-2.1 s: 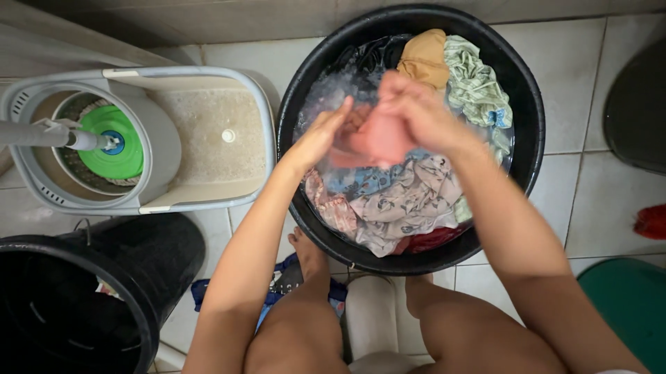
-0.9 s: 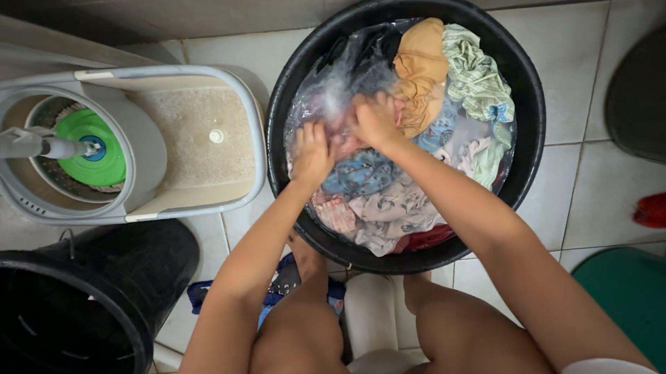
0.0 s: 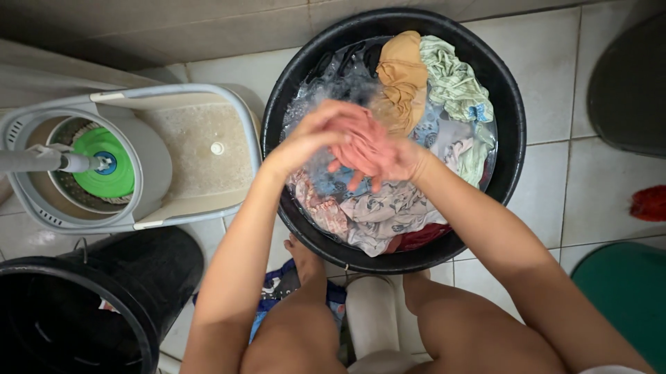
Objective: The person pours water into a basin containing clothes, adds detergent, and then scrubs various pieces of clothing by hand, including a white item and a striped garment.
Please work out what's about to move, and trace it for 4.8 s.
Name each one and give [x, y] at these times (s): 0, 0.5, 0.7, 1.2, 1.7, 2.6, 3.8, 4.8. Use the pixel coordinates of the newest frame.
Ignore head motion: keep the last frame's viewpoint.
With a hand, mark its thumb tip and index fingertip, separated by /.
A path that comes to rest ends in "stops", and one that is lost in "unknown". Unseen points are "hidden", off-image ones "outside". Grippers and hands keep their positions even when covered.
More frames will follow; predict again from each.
small pink garment: [360, 143] [352, 144] [348, 135] [334, 116] [296, 155] [75, 320] [114, 296] [114, 296]
left hand: [348, 140]/[362, 117] [370, 115]/[374, 124] [355, 92]/[358, 120] [318, 71]/[329, 94] [209, 143]/[258, 132] outside [313, 168]/[306, 135] [340, 115]/[336, 108]
right hand: [384, 130]/[334, 142] [327, 174]/[341, 170] [325, 166]/[332, 158] [327, 143]/[330, 139] [305, 209]/[295, 166] outside [350, 129]/[328, 111] [413, 112]/[406, 85]

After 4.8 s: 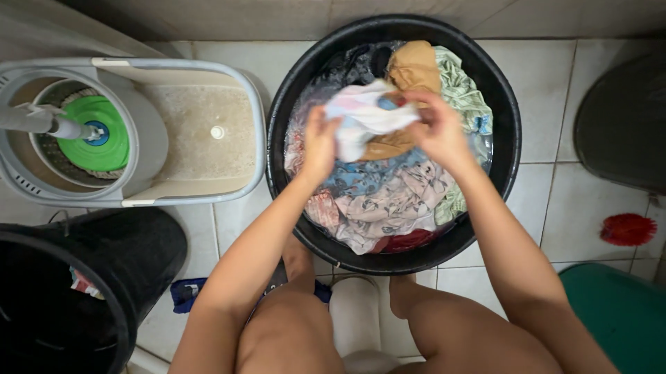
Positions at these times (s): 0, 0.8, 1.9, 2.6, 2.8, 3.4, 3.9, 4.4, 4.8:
small white garment with colorful print: [364, 116] [340, 141] [340, 123] [313, 124] [335, 128] [339, 127] [359, 124] [365, 126] [364, 120]
black garment: [359, 66] [359, 66] [359, 66] [392, 101] [365, 67] stops
left hand: [340, 119]/[336, 111] [340, 140]/[335, 122] [333, 128]/[324, 120] [299, 140]/[296, 122] [331, 145]/[318, 107] [333, 136]/[330, 113] [343, 144]/[334, 126] [339, 139]/[352, 123] [353, 144]/[352, 132]
right hand: [412, 123]/[409, 97] [364, 154]/[359, 140] [364, 145]/[365, 136] [445, 109]/[434, 110] [387, 118]/[391, 98] [366, 107]/[360, 123] [364, 108]/[357, 110] [370, 110]/[357, 102] [372, 120]/[366, 112]

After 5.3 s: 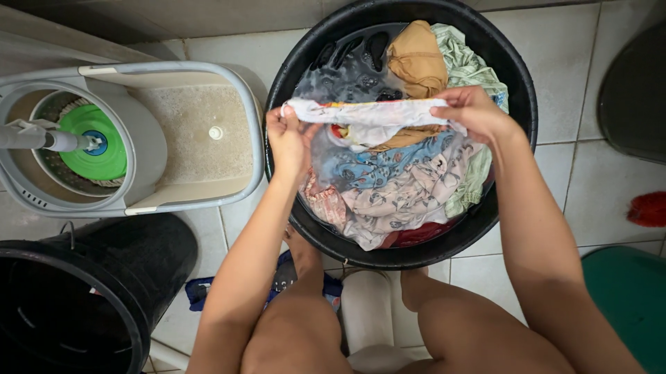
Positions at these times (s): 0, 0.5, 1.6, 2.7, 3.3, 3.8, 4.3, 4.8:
small white garment with colorful print: [366, 116] [344, 137] [337, 113] [355, 111] [345, 116] [344, 118] stops
left hand: [286, 107]/[290, 107] [320, 112]/[315, 115] [319, 93]/[322, 97] [350, 107]/[357, 100] [332, 103]/[345, 102] [328, 101]/[342, 103] [337, 105]/[346, 105] [335, 108]/[345, 110]
right hand: [433, 111]/[428, 105] [354, 113]/[361, 100] [356, 120]/[356, 113] [365, 97]/[361, 104] [354, 99]/[350, 102] [358, 117]/[356, 106] [363, 113]/[366, 110] [375, 88]/[373, 88]

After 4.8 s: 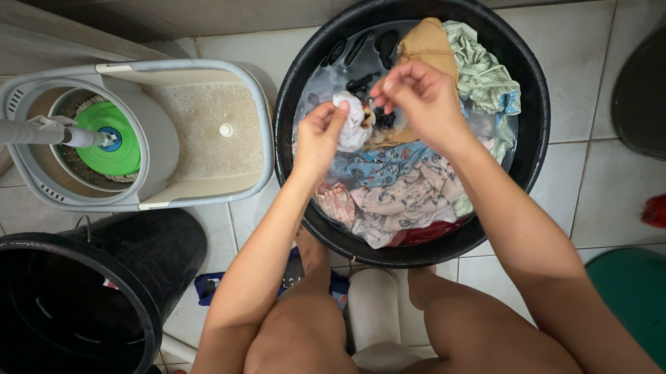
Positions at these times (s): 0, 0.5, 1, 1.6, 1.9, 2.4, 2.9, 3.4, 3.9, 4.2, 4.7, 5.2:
left hand: [346, 106]/[355, 108] [336, 100]/[347, 103] [342, 103]/[351, 106] [340, 102]/[349, 107] [343, 103]/[352, 109] [342, 99]/[352, 104] [342, 102]/[349, 109] [327, 97]/[338, 103] [336, 100]/[345, 108] [319, 94]/[328, 105] [331, 99]/[341, 106] [327, 98]/[338, 106]
right hand: [386, 86]/[384, 86] [365, 117]/[362, 107] [363, 117]/[365, 112] [364, 117]/[365, 110] [364, 119]/[367, 110] [372, 112]/[373, 111] [367, 112]/[372, 105] [372, 109]/[373, 105] [364, 110]/[370, 107] [371, 112]/[373, 109] [363, 110]/[366, 104] [370, 112]/[374, 106]

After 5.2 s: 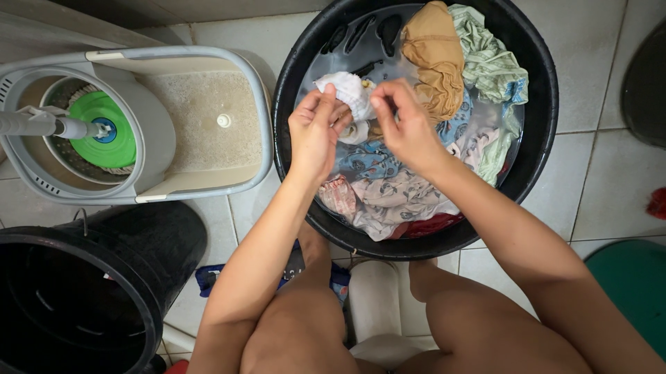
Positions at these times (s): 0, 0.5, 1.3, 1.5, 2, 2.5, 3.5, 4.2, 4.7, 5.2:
small white garment with colorful print: [350, 100] [352, 100] [367, 104] [366, 107] [362, 105] [361, 102] [361, 102] [357, 102] [363, 104] [357, 107]
left hand: [326, 89]/[339, 97] [340, 93]/[350, 95] [359, 90]/[372, 98] [359, 91]/[370, 102] [351, 92]/[363, 96] [355, 95]/[365, 107] [341, 91]/[357, 97] [332, 89]/[347, 98] [337, 87]/[352, 95] [327, 90]/[343, 90]
right hand: [372, 103]/[376, 97] [368, 101]/[373, 95] [391, 78]/[392, 75] [386, 78]/[385, 78] [376, 93]/[377, 85] [377, 95]/[379, 91] [387, 89]/[386, 88] [374, 108]/[377, 100] [390, 96]/[389, 96] [384, 96]/[386, 91]

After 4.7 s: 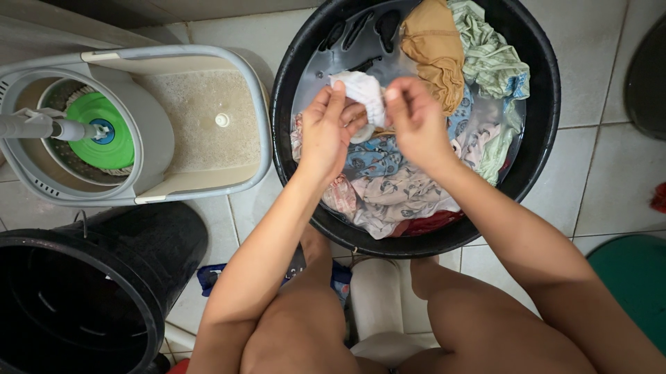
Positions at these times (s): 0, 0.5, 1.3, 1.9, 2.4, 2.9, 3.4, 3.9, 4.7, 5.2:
left hand: [335, 83]/[351, 91] [325, 87]/[342, 86] [323, 85]/[337, 76] [330, 90]/[341, 87] [358, 101]/[365, 95] [342, 95]/[356, 94] [350, 97]/[364, 99] [351, 97]/[368, 93] [355, 93]/[375, 92] [348, 92]/[365, 94]
right hand: [388, 91]/[388, 91] [383, 91]/[385, 87] [393, 88]/[395, 83] [377, 105]/[378, 96] [375, 107]/[375, 106] [379, 102]/[380, 97] [375, 105]/[380, 99] [394, 95]/[390, 99] [399, 88]/[394, 93] [407, 80]/[405, 83]

